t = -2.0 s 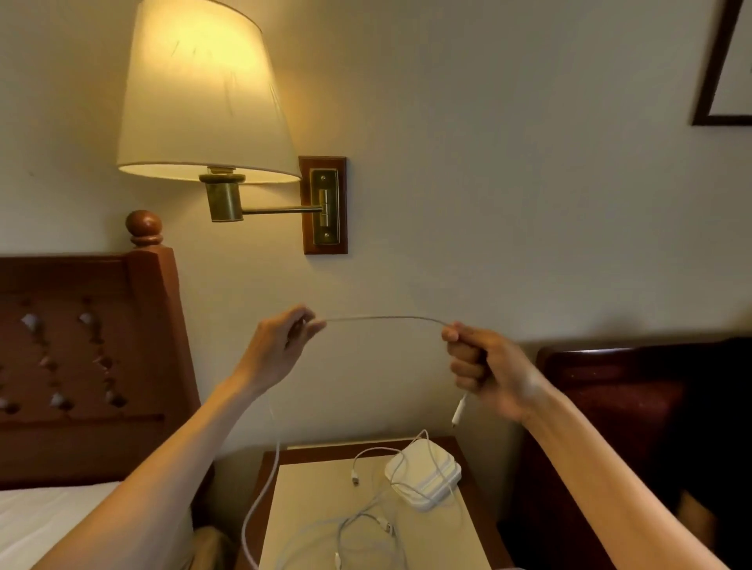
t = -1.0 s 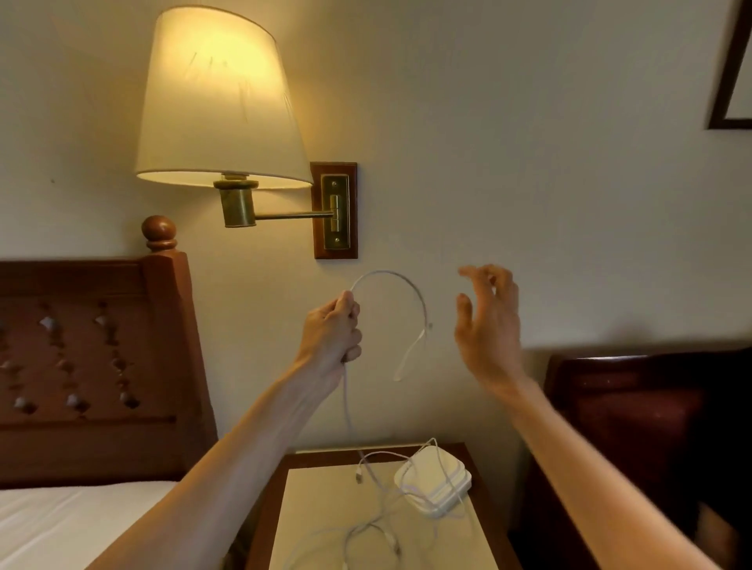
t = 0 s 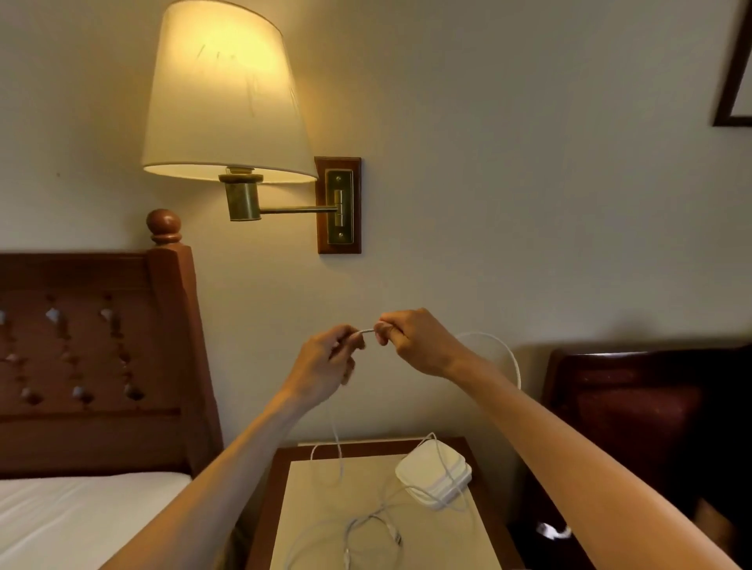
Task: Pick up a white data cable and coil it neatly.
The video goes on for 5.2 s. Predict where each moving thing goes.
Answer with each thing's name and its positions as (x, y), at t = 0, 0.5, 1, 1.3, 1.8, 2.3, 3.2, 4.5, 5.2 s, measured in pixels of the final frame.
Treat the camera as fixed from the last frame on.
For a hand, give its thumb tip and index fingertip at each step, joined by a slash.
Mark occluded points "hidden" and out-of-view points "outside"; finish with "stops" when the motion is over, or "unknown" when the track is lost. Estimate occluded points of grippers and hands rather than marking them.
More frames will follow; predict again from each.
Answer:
white USB data cable: (358, 335) (385, 372) (335, 341) (358, 437) (378, 338) (438, 379) (432, 332) (397, 360) (427, 316)
left hand: (358, 337)/(367, 347) (332, 357)/(335, 324) (294, 334)/(308, 335) (397, 365)/(406, 345) (367, 366)/(375, 382) (440, 380)/(408, 394) (420, 324)/(389, 350) (406, 303)/(416, 328) (373, 353)/(376, 378)
right hand: (379, 324)/(380, 345) (429, 335)/(426, 359) (466, 350)/(464, 376) (408, 337)/(403, 359) (467, 299)/(467, 308) (442, 305)/(424, 323) (495, 290)/(489, 300) (441, 324)/(423, 335) (473, 306)/(482, 309)

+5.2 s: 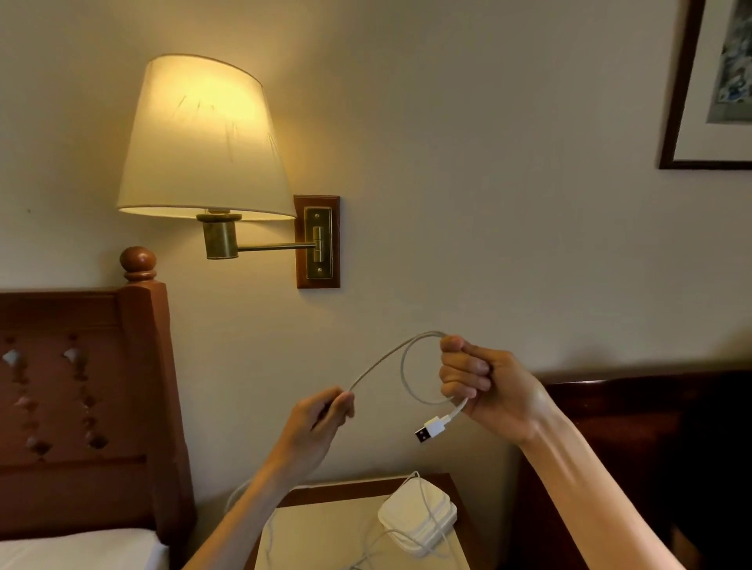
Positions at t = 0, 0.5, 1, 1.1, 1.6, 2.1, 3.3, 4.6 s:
white USB data cable: (403, 355) (421, 380) (404, 397) (402, 399) (399, 376) (419, 365) (399, 379) (389, 406)
left hand: (350, 393)/(353, 419) (426, 421)/(397, 445) (404, 357)/(407, 353) (403, 354)/(406, 380) (363, 358)/(374, 387) (383, 440)/(361, 466) (388, 326)/(384, 365) (411, 425)/(379, 395)
right hand: (446, 345)/(454, 348) (421, 340)/(404, 363) (420, 355)/(414, 379) (420, 353)/(416, 378) (422, 337)/(427, 353) (428, 328)/(417, 354) (412, 336)/(422, 358) (377, 362)/(366, 400)

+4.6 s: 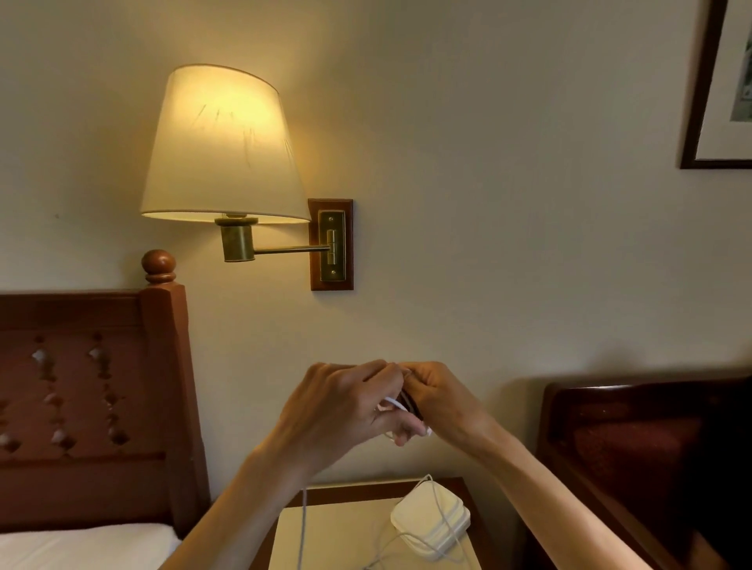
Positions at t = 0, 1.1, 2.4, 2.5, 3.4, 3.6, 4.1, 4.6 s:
white USB data cable: (404, 408) (422, 368) (408, 398) (406, 399) (386, 388) (387, 390) (399, 392) (385, 395)
left hand: (426, 427)/(394, 397) (332, 388)/(343, 405) (354, 381)/(361, 383) (348, 380)/(357, 378) (369, 380)/(387, 379) (368, 397)/(383, 409) (361, 420)/(382, 428) (380, 416)/(386, 387)
right hand: (392, 364)/(380, 402) (447, 326)/(451, 341) (419, 351)/(429, 374) (420, 351)/(430, 372) (408, 344)/(403, 369) (408, 346)/(401, 371) (412, 353)/(415, 370) (398, 347)/(400, 375)

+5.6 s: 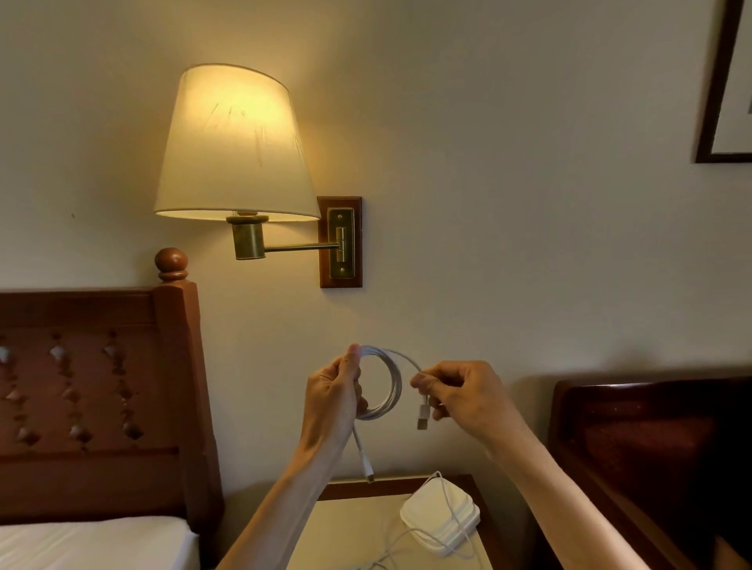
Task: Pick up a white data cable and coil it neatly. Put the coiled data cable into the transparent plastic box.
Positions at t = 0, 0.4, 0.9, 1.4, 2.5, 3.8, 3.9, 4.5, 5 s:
white USB data cable: (376, 383) (377, 385) (377, 385) (371, 384) (342, 565) outside outside hidden hidden
white USB data cable: (399, 538) (399, 538) (399, 538) (399, 538) (399, 538) outside (329, 551) (409, 415) (409, 425)
left hand: (357, 346)/(360, 383) (358, 348)/(362, 389) (354, 349)/(351, 381) (347, 348)/(340, 378) (283, 532)/(313, 554) outside outside (387, 388)/(396, 397) (399, 357)/(412, 361)
right hand: (419, 377)/(410, 382) (393, 385)/(402, 370) (389, 378)/(397, 374) (378, 417)/(384, 372) (348, 551)/outside outside (354, 540)/(354, 542) (414, 357)/(396, 357) (441, 347)/(422, 350)

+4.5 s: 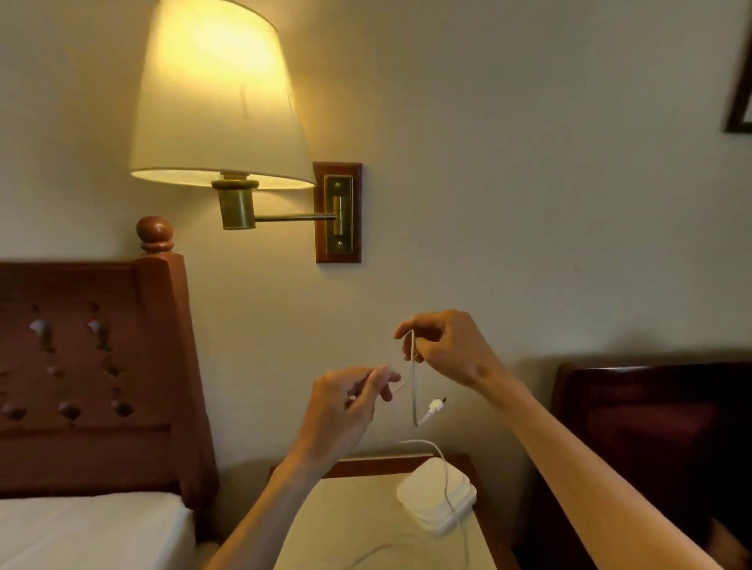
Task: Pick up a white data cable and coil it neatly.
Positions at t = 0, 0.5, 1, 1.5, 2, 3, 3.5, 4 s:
white USB data cable: (415, 405) (407, 414) (341, 299) (420, 395) (402, 347) (454, 362) (442, 369) (476, 291)
left hand: (387, 370)/(396, 379) (401, 337)/(414, 341) (327, 302)/(334, 305) (413, 405)/(381, 426) (408, 304)/(390, 311) (445, 403)/(408, 425) (422, 340)/(396, 332) (362, 357)/(359, 378)
right hand: (417, 336)/(397, 337) (447, 326)/(427, 329) (461, 355)/(462, 374) (455, 288)/(434, 305) (424, 315)/(408, 340) (441, 296)/(427, 319) (424, 334)/(409, 373) (504, 251)/(504, 265)

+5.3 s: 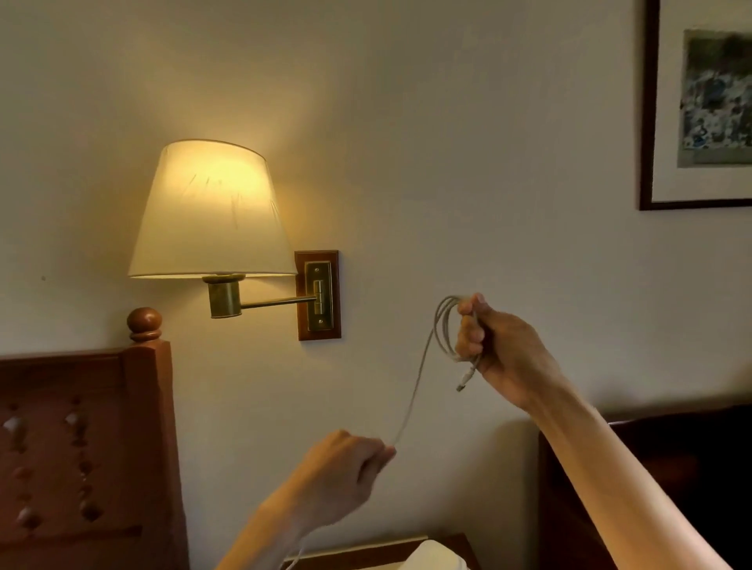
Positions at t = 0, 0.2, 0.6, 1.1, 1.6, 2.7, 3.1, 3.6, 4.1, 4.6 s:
white USB data cable: (450, 330) (434, 381) (399, 433) (422, 383) (387, 445) outside outside outside outside outside
left hand: (396, 444)/(369, 473) (449, 451)/(417, 475) (383, 396)/(378, 407) (305, 432)/(302, 458) (359, 422)/(353, 438) outside outside outside outside outside
right hand: (472, 296)/(461, 313) (425, 344)/(417, 373) (410, 388)/(390, 426) (449, 344)/(448, 358) (389, 419)/(387, 456) outside outside outside outside outside

